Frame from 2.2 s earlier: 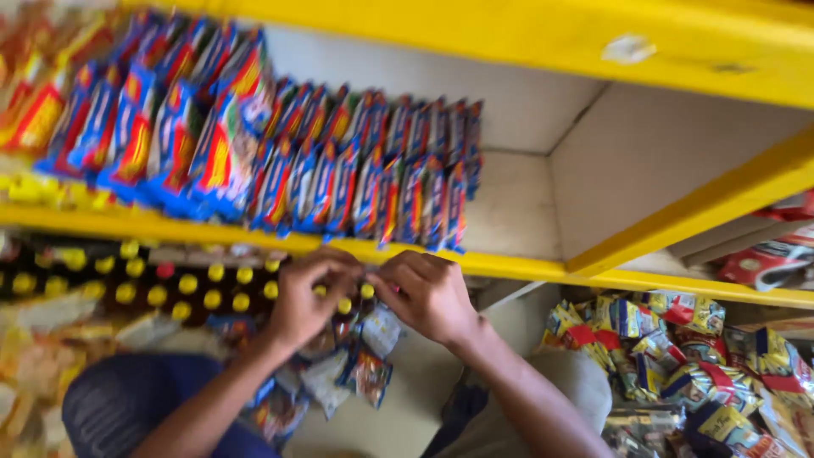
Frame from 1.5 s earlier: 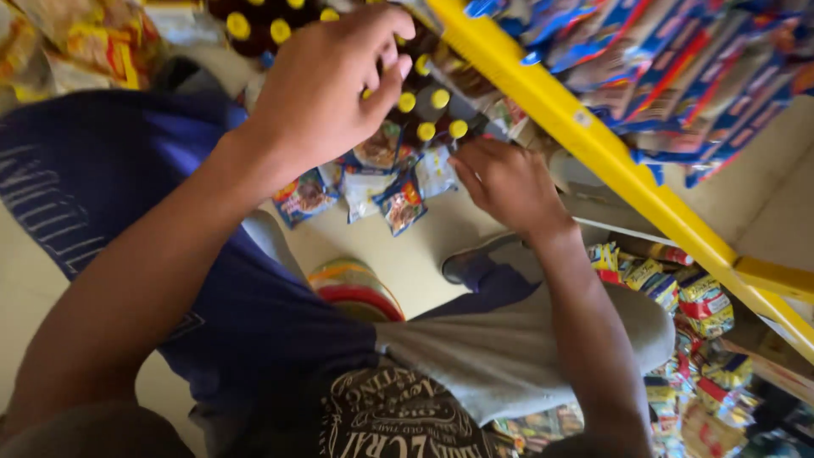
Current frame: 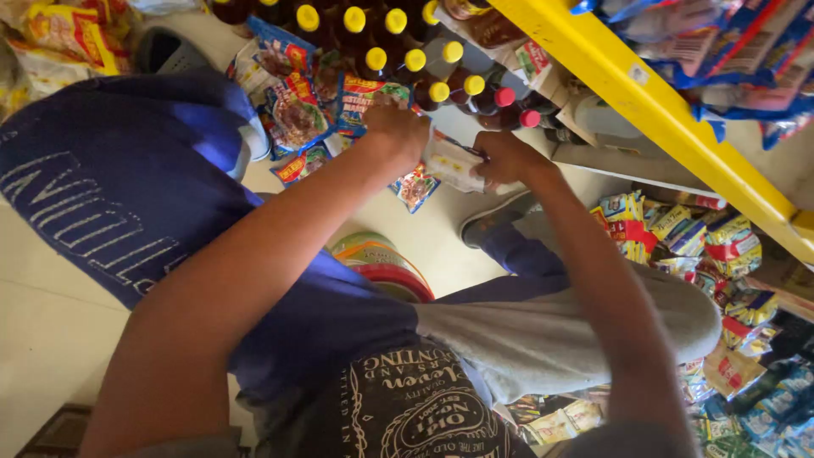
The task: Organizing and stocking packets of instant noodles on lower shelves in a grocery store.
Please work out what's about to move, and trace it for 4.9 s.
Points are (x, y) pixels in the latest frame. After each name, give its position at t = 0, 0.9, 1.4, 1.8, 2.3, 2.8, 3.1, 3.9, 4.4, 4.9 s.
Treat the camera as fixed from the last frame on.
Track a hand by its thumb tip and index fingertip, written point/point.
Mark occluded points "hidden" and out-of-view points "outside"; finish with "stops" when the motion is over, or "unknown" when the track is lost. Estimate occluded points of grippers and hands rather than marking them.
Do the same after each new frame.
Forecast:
blue instant noodle packet: (453, 164) (509, 159) (511, 143) (512, 152) (508, 149) (492, 141) (502, 122) (507, 142) (524, 168) (581, 219)
left hand: (413, 148)/(415, 135) (466, 135)/(463, 114) (485, 108)/(485, 96) (491, 120)/(490, 104) (479, 107)/(477, 94) (468, 99)/(465, 87) (453, 79)/(445, 73) (475, 93)/(464, 82) (492, 174)/(507, 125) (550, 218)/(558, 188)
right hand: (474, 175)/(480, 163) (584, 172)/(571, 141) (576, 177)/(580, 158) (571, 190)/(576, 179) (580, 203)/(587, 159) (550, 199)/(562, 149) (583, 170)/(594, 137) (558, 186)/(579, 184) (561, 224)/(620, 224) (629, 290)/(676, 235)

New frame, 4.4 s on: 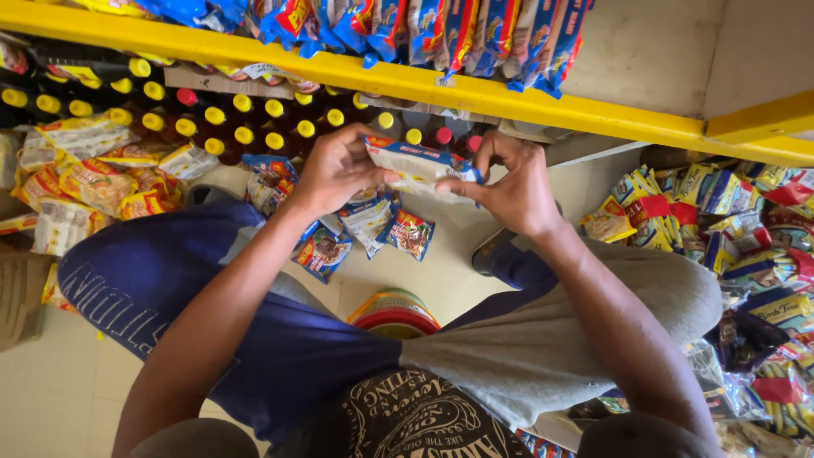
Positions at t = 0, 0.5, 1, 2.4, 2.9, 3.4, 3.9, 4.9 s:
blue instant noodle packet: (422, 169) (461, 182) (667, 52) outside outside outside outside hidden
left hand: (390, 180)/(387, 145) (414, 186)/(410, 164) (509, 143)/(513, 108) (669, 153)/(676, 53) (666, 9)/outside (621, 50)/(628, 22) (629, 51)/(641, 15) (366, 186)/(361, 183)
right hand: (442, 190)/(483, 173) (484, 208)/(476, 156) (671, 103)/(727, 51) (613, 52)/outside outside outside outside (442, 160)/(458, 164)

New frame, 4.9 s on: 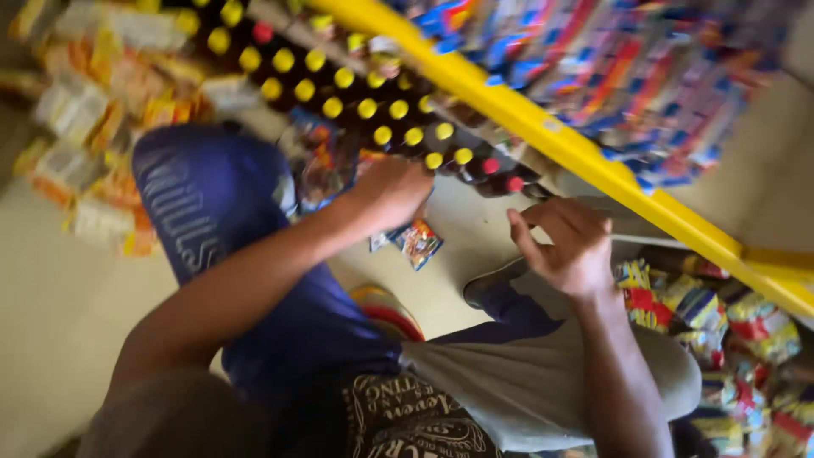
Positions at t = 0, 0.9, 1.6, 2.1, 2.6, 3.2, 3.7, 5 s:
blue instant noodle packet: (418, 243) (410, 240) (369, 201) (383, 207) (379, 215) (442, 218) (471, 231) (471, 231)
bunch of blue noodle packets: (341, 176) (341, 176) (341, 176) (334, 180) (336, 193) (392, 211) (438, 223) (438, 223)
left hand: (410, 201)/(406, 196) (345, 212)/(343, 211) (318, 158)/(295, 148) (319, 143)/(274, 146) (327, 163)/(310, 165) (394, 203)/(392, 198) (419, 243)/(401, 250) (453, 307)/(454, 292)
right hand: (513, 212)/(527, 221) (413, 248)/(421, 218) (379, 202)/(376, 194) (389, 206)/(420, 203) (388, 207)/(407, 198) (446, 233)/(457, 219) (426, 293)/(424, 300) (501, 201)/(517, 205)

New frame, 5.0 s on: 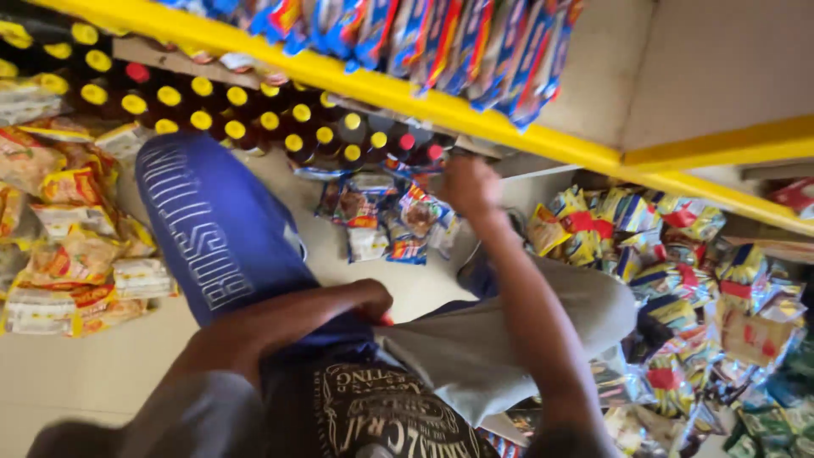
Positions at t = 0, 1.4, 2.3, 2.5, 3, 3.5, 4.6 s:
blue instant noodle packet: (421, 210) (505, 235) (649, 180) (760, 99) (733, 17) outside outside
left hand: (421, 299)/(419, 283) (443, 226)/(456, 214) (599, 226)/(608, 209) (689, 187)/(716, 156) (663, 130)/(710, 55) (652, 125)/(687, 31) (499, 250)/(534, 205)
right hand: (435, 180)/(453, 179) (581, 213)/(564, 226) (633, 196)/(634, 200) (665, 190)/(702, 152) (673, 96)/(676, 70) (677, 9)/outside (677, 30)/outside

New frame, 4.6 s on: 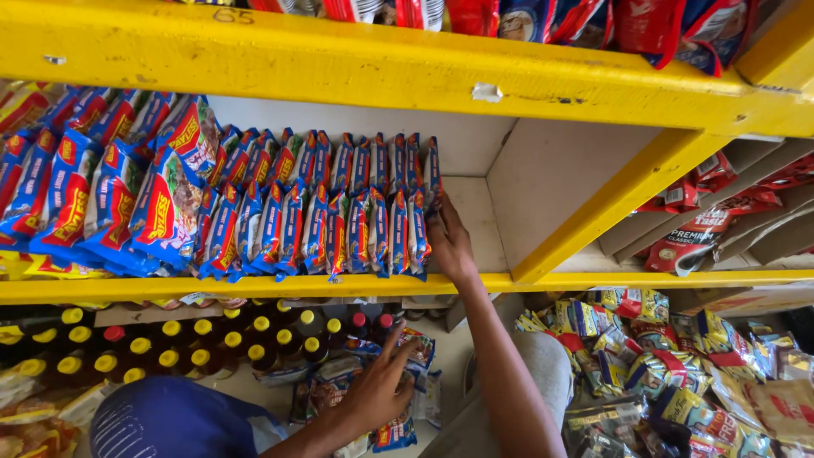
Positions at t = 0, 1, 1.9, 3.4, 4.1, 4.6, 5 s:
blue instant noodle packet: (336, 385) (336, 385) (336, 385) (336, 385) (362, 384) (368, 386) (356, 364)
left hand: (410, 383)/(417, 340) (400, 400)/(407, 361) (399, 403)/(404, 363) (356, 402)/(346, 399) (375, 433)/(355, 394) (379, 413)/(375, 416) (378, 403)/(380, 403)
right hand: (434, 222)/(437, 187) (427, 204)/(437, 178) (431, 201)/(432, 175) (419, 403)/(416, 374) (395, 428)/(410, 388) (399, 410)/(404, 405) (415, 399)/(411, 384)

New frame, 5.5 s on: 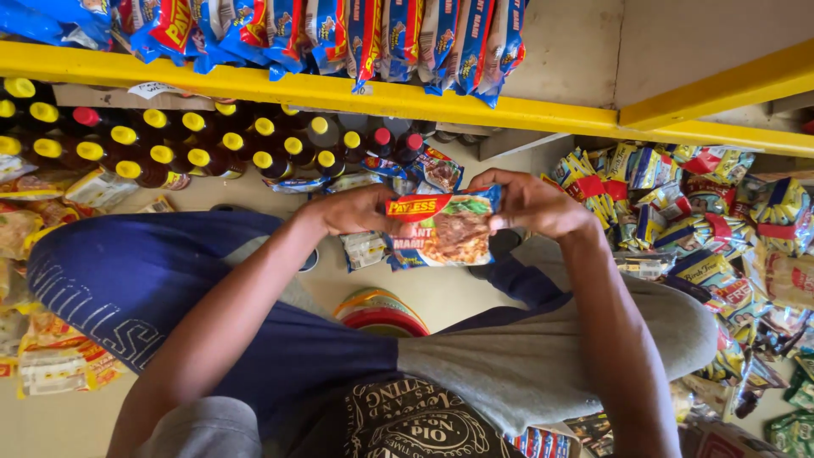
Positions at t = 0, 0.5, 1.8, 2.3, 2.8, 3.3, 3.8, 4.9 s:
blue instant noodle packet: (441, 229) (465, 231) (513, 181) (764, 89) outside outside outside (546, 82)
left hand: (407, 235)/(415, 234) (416, 233)/(427, 226) (443, 206)/(447, 161) (583, 159)/(588, 107) (607, 123)/(597, 33) (607, 154)/(580, 53) (526, 226)/(525, 162) (361, 203)/(346, 187)
right hand: (491, 228)/(472, 195) (509, 236)/(483, 188) (521, 174)/(523, 158) (595, 154)/(650, 80) (608, 59)/outside (583, 52)/outside (598, 35)/outside (379, 211)/(391, 208)

